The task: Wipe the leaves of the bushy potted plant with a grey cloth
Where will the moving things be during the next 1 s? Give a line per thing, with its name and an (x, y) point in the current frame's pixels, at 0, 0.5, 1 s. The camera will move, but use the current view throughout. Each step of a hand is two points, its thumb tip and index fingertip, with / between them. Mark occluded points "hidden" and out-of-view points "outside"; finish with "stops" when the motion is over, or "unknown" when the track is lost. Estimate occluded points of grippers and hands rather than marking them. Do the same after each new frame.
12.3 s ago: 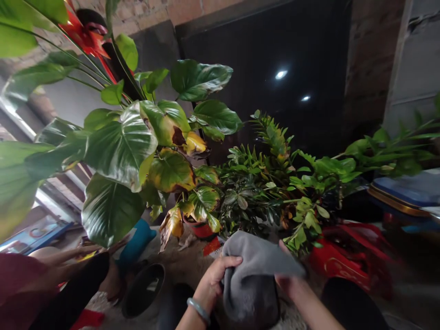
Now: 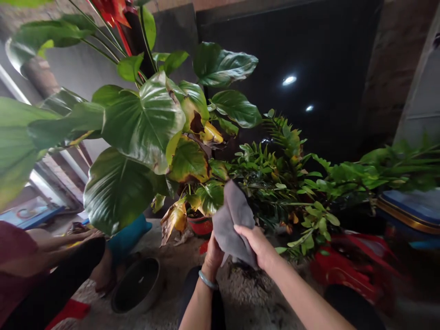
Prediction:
grey cloth: (234, 225) (243, 216) (263, 203)
right hand: (233, 227)/(233, 227) (242, 220)/(241, 221) (265, 209)/(262, 212)

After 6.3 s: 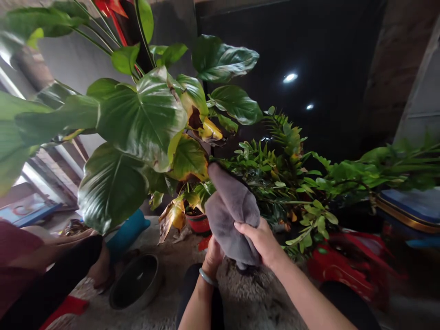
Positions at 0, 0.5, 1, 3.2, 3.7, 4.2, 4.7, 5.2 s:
grey cloth: (232, 217) (245, 207) (275, 200) (232, 225) (240, 227) (244, 244) (269, 239) (266, 252)
right hand: (235, 229)/(232, 222) (245, 219)/(244, 215) (272, 211)/(271, 208) (234, 232)/(233, 221) (240, 233)/(239, 222) (245, 246)/(245, 235) (271, 237)/(270, 234) unknown

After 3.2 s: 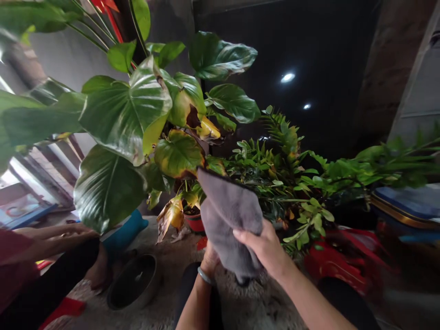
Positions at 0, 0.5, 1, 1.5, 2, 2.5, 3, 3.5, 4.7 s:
grey cloth: (230, 223) (238, 224) (242, 241) (266, 236) (264, 249) (262, 260) (259, 272) (251, 254) (246, 271)
left hand: (219, 223)/(227, 223) (220, 222)/(225, 220) (217, 221)/(228, 221) (219, 219)/(231, 225) (220, 220)/(231, 225) (221, 220)/(230, 227) (220, 221)/(227, 224) (254, 274)/(247, 259) unknown
right hand: (232, 230)/(231, 219) (238, 230)/(237, 220) (243, 243)/(243, 233) (269, 234)/(268, 231) unknown

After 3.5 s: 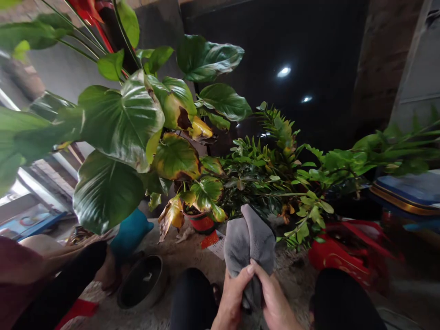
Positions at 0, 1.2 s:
grey cloth: (249, 249) (244, 265)
right hand: (252, 260)/(247, 260) (256, 249)/(251, 250)

